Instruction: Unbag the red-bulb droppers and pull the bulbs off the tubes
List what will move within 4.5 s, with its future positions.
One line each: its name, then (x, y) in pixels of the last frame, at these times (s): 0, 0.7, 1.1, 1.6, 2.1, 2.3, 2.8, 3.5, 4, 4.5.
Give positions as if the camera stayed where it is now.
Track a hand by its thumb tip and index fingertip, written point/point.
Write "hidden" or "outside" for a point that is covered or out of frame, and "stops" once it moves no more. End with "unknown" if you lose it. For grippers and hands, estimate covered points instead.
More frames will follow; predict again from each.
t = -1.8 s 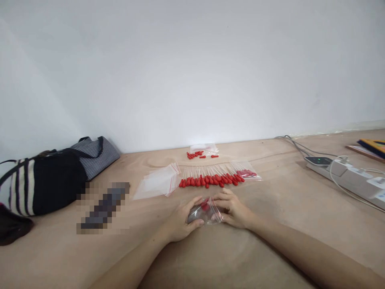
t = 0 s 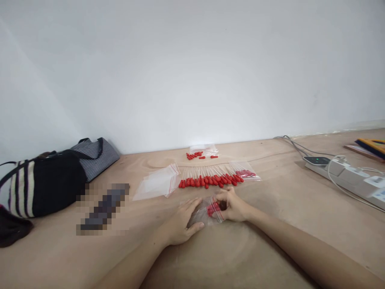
clear zip bag: (206, 213) (207, 213) (204, 213) (201, 213) (190, 211) (163, 185) (159, 184) stops
bunch of red-bulb droppers: (209, 211) (224, 201) (237, 187) (237, 171) (235, 174) (239, 178) stops
clear zip bag: (245, 171) (245, 171) (245, 171) (245, 171) (245, 171) (245, 171) (243, 169) (256, 165) (216, 222) (207, 214)
small bunch of red-bulb droppers: (243, 172) (243, 172) hidden hidden hidden hidden (242, 172) (254, 167) (216, 217) (205, 211)
pair of red-bulb droppers: hidden hidden hidden hidden hidden hidden hidden hidden (217, 230) (209, 219)
left hand: (202, 225)/(202, 200) (201, 225)/(201, 200) (199, 225)/(200, 200) (192, 214)/(189, 199) (183, 199)/(177, 202) (159, 182)/(154, 181) (164, 191)/(164, 184) (166, 188)/(167, 181) (182, 195)/(188, 188) (204, 227)/(205, 203)
right hand: (213, 219)/(215, 212) (228, 209)/(226, 203) (241, 190)/(236, 185) (234, 173)/(235, 171) (231, 174)/(232, 173) (247, 167)/(249, 168) (247, 172)/(253, 177) (266, 164)/(266, 167) (215, 202)/(220, 203) (218, 205)/(224, 205)

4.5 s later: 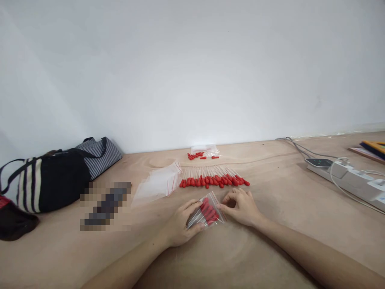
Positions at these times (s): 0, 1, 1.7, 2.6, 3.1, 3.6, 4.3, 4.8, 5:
clear zip bag: (206, 212) (203, 224) (201, 224) (201, 225) (200, 227) (202, 227) (207, 217) (207, 212) (208, 212)
small bunch of red-bulb droppers: (205, 210) (204, 218) (203, 218) (203, 218) (203, 220) (204, 221) (206, 213) (210, 210) (210, 210)
pair of red-bulb droppers: (209, 218) (208, 224) (207, 223) (208, 224) (208, 226) (209, 226) (213, 222) (212, 217) (213, 217)
left hand: (204, 226)/(205, 203) (215, 202)/(214, 207) (212, 199)/(215, 207) (214, 201)/(214, 206) (215, 204)/(213, 209) (217, 207)/(214, 214) (205, 236)/(206, 202) (204, 230)/(206, 200) (204, 230)/(206, 201)
right hand: (217, 204)/(224, 205) (218, 204)/(222, 212) (220, 206)/(225, 212) (220, 206)/(222, 211) (217, 208)/(221, 215) unknown

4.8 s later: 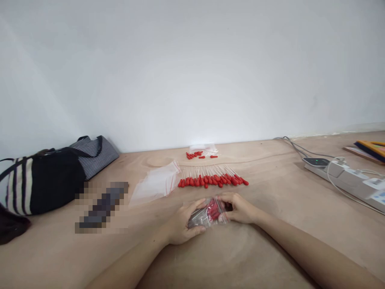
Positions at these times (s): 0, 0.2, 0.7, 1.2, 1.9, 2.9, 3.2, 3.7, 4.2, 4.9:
small bunch of red-bulb droppers: (209, 210) (210, 211) (211, 209) (224, 200) (251, 171) (247, 176) (247, 177) (247, 177) hidden hidden
pair of red-bulb droppers: (212, 218) (212, 217) (209, 218) (212, 217) (212, 217) (213, 217) (212, 216) (212, 218) (233, 192) (246, 175)
left hand: (204, 231)/(205, 200) (203, 231)/(205, 201) (204, 230)/(205, 201) (203, 228)/(208, 206) (202, 227)/(207, 208) (202, 227)/(207, 208) (203, 228)/(207, 207) (203, 227)/(207, 208) (199, 225)/(204, 207) (198, 225)/(203, 208)
right hand: (218, 220)/(216, 209) (218, 221)/(215, 206) (214, 220)/(212, 209) (226, 205)/(222, 200) (254, 169)/(253, 169) (252, 170)/(251, 175) (226, 199)/(226, 200) (217, 224)/(219, 220) (241, 190)/(237, 186) (242, 176)/(243, 174)

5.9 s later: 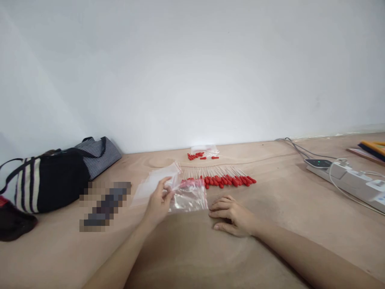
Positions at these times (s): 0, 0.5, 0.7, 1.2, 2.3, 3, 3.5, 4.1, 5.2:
clear zip bag: (188, 196) (163, 180) (158, 181) stops
red rubber bulb: hidden hidden hidden (193, 184) (203, 197) (202, 200) (188, 193) hidden hidden
clear dropper tube: hidden hidden hidden (192, 173) (214, 196) (213, 199) (215, 188) (216, 198) (216, 198)
red rubber bulb: hidden hidden hidden hidden hidden hidden (184, 184) (183, 184) (205, 201)
clear dropper tube: hidden hidden hidden hidden hidden hidden (185, 173) (185, 174) (215, 197)
left hand: (173, 191)/(170, 178) (154, 177)/(152, 171) (189, 209)/(194, 196) (202, 192)/(205, 186) (201, 202)/(204, 196) (201, 200)/(202, 205) (189, 194)/(192, 195) (187, 194)/(186, 188) (202, 204)/(202, 204)
right hand: (216, 230)/(208, 219) (217, 225)/(211, 216) (220, 219)/(212, 207) (221, 216)/(213, 205) (214, 199)/(210, 195) (213, 200)/(211, 203) (221, 195)/(215, 193) (216, 204)/(213, 204) (219, 205)/(213, 195)

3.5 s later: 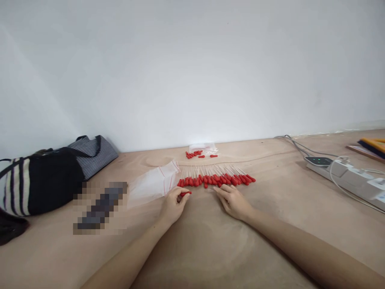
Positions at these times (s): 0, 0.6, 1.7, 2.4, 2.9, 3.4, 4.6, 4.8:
clear dropper tube: (214, 189) (214, 200) stops
red rubber bulb: (181, 184) (181, 184) (202, 201) (208, 210) (196, 203) (185, 200) hidden hidden
clear dropper tube: (182, 173) (182, 174) (213, 198) (217, 210) (218, 193) (219, 198) (218, 202) (218, 202)
left hand: (187, 194)/(190, 195) (185, 194)/(183, 188) (200, 204)/(200, 204) (209, 210)/(206, 215) (197, 203)/(198, 202) (187, 200)/(187, 201) (207, 184)/(207, 182) (206, 183)/(205, 182)
right hand: (220, 195)/(213, 193) (215, 204)/(211, 204) (218, 206)/(211, 195) (217, 209)/(214, 210) (225, 196)/(216, 192) (227, 197)/(217, 195) (223, 197)/(221, 201) (223, 196)/(221, 200)

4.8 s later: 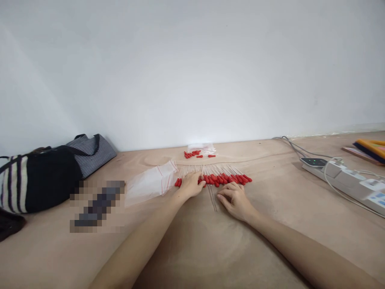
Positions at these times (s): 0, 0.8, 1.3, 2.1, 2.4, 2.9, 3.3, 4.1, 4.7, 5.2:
red rubber bulb: (200, 181) (198, 203) (203, 200) (188, 192) (186, 196) (187, 196) (187, 196) hidden hidden hidden
clear dropper tube: (199, 170) (208, 201) (211, 200) (218, 192) (215, 198) (214, 201) stops
red rubber bulb: hidden hidden hidden hidden hidden (184, 182) (190, 183) (201, 199) (192, 194) (188, 195)
clear dropper tube: hidden hidden hidden hidden hidden (185, 172) (189, 172) (210, 198) (219, 195) (217, 194)
left hand: (203, 182)/(203, 182) (196, 204)/(199, 205) (202, 201)/(203, 203) (189, 194)/(192, 192) (192, 195)/(189, 196) (190, 184)/(188, 180) (192, 180)/(193, 180) (201, 202)/(203, 197) (195, 195)/(197, 198) (190, 195)/(192, 193)
right hand: (220, 195)/(218, 200) (210, 201)/(203, 200) (211, 200)/(205, 200) (223, 195)/(214, 195) (216, 197)/(211, 199) (216, 194)/(211, 194) (219, 192)/(216, 192) (211, 199)/(205, 198) (217, 196)/(213, 195) (221, 195)/(212, 195)

